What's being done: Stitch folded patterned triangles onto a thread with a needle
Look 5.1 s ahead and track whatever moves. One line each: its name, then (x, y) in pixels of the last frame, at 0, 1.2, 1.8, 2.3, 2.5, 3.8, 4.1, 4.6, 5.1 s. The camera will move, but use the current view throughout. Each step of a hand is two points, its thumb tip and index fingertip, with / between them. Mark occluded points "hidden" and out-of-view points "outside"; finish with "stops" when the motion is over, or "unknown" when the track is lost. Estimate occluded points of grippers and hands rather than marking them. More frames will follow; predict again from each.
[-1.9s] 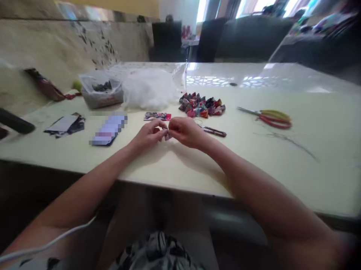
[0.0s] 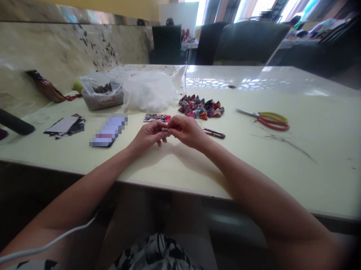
left hand: (171, 134)/(169, 129) (170, 130)/(165, 133) (170, 134)/(167, 134) (173, 133)/(168, 131) (171, 132)/(166, 134) (172, 132)/(167, 133) (172, 133)/(167, 135) (172, 135)/(167, 133) (169, 129)/(163, 125)

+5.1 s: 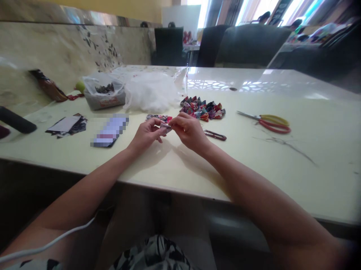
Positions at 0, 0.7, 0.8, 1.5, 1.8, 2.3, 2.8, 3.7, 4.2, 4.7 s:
right hand: (172, 125)/(170, 129) (171, 127)/(168, 130) (171, 127)/(168, 130) (170, 129)/(169, 133) (171, 129)/(171, 132) (171, 130)/(172, 133) (172, 132)/(173, 136) (172, 125)/(174, 131) (169, 130)/(174, 134) (202, 109)/(203, 114)

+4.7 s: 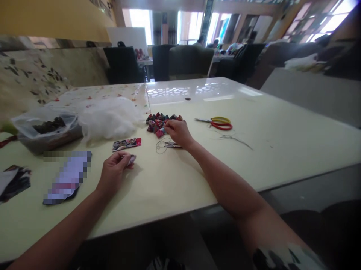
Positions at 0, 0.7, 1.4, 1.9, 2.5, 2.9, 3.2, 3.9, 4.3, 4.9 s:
small folded patterned fabric triangle: (131, 160) (133, 161) (132, 158) (134, 157) (155, 153) (145, 147) (142, 146) (136, 144) (130, 143) (133, 143)
needle with dark thread: (161, 146) (159, 143) (163, 142) (167, 141) (165, 145) (158, 142) (154, 141) (161, 136) (162, 136) (154, 145)
left hand: (134, 155)/(130, 158) (133, 155)/(131, 158) (135, 154)/(130, 155) (136, 154)/(132, 156) (159, 147)/(156, 150) (146, 142)/(142, 144) (143, 142)/(140, 143) (139, 140)/(136, 141) (134, 137)/(129, 140) (136, 138)/(133, 140)
right hand: (166, 128)/(167, 132) (163, 142)/(164, 147) (162, 138)/(163, 140) (160, 134)/(164, 133) (155, 134)/(161, 134) (156, 132)/(159, 132) (157, 135)/(158, 133) (163, 128)/(165, 126) (164, 130)/(166, 127) (158, 133)/(160, 131)

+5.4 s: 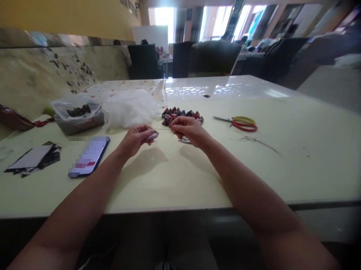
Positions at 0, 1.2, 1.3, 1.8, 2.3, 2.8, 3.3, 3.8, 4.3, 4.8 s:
small folded patterned fabric triangle: (154, 135) (141, 128) (138, 125) (155, 130) (159, 133) (160, 134) (160, 135) (158, 133) stops
needle with dark thread: (169, 129) (213, 109) (224, 109) (172, 120) (163, 130) (163, 130) (162, 131) (168, 123) (163, 130) (163, 129)
left hand: (157, 132)/(153, 133) (145, 123)/(140, 125) (141, 121)/(137, 123) (156, 127)/(153, 128) (162, 129)/(159, 131) stops
right hand: (170, 128)/(173, 128) (219, 99)/(224, 102) (233, 103)/(236, 103) (170, 118)/(176, 123) (161, 131)/(165, 135) (163, 131)/(165, 134) (162, 133)/(165, 134) (168, 124)/(171, 129) (164, 130)/(165, 134) (164, 130)/(166, 134)

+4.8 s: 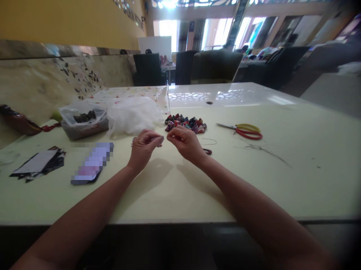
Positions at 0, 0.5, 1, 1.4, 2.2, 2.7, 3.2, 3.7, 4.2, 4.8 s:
needle with dark thread: (166, 137) (166, 138) (166, 138) (165, 138) (165, 140) (166, 142) (165, 141) (168, 140) (164, 142) (209, 141)
left hand: (165, 138)/(161, 140) (163, 138)/(163, 140) (165, 140)/(165, 142) (165, 139)/(162, 139) (165, 142)/(163, 141) (164, 143)/(162, 144) (164, 141)/(162, 142) (164, 141)/(162, 143) (170, 144)/(165, 146) (171, 147)/(166, 149)
right hand: (168, 137)/(169, 141) (169, 138)/(171, 144) (168, 138)/(170, 145) (167, 138)/(167, 143) (168, 140)/(166, 142) (166, 142)/(166, 144) (165, 140)/(168, 143) (169, 141)/(172, 144) (166, 141)/(165, 147) (162, 143)/(158, 147)

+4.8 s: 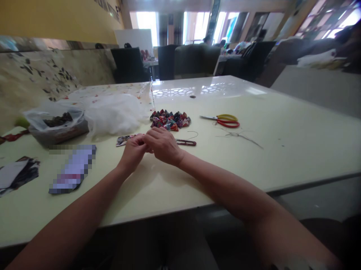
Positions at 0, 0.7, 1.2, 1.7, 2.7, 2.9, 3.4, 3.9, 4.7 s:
small folded patterned fabric triangle: hidden hidden (132, 134) (125, 131) (142, 135) (146, 139) (148, 139) (146, 137) (146, 136)
needle with dark thread: (192, 133) (192, 133) (193, 104) (209, 103) (158, 129) (150, 135) stops
right hand: (147, 140)/(143, 144) (145, 142)/(139, 147) (186, 99)/(190, 102) (207, 97)/(211, 100) (156, 126)/(161, 127) (147, 136)/(151, 137) (151, 132)/(155, 135) (154, 132)/(155, 137) (154, 133)/(155, 138)

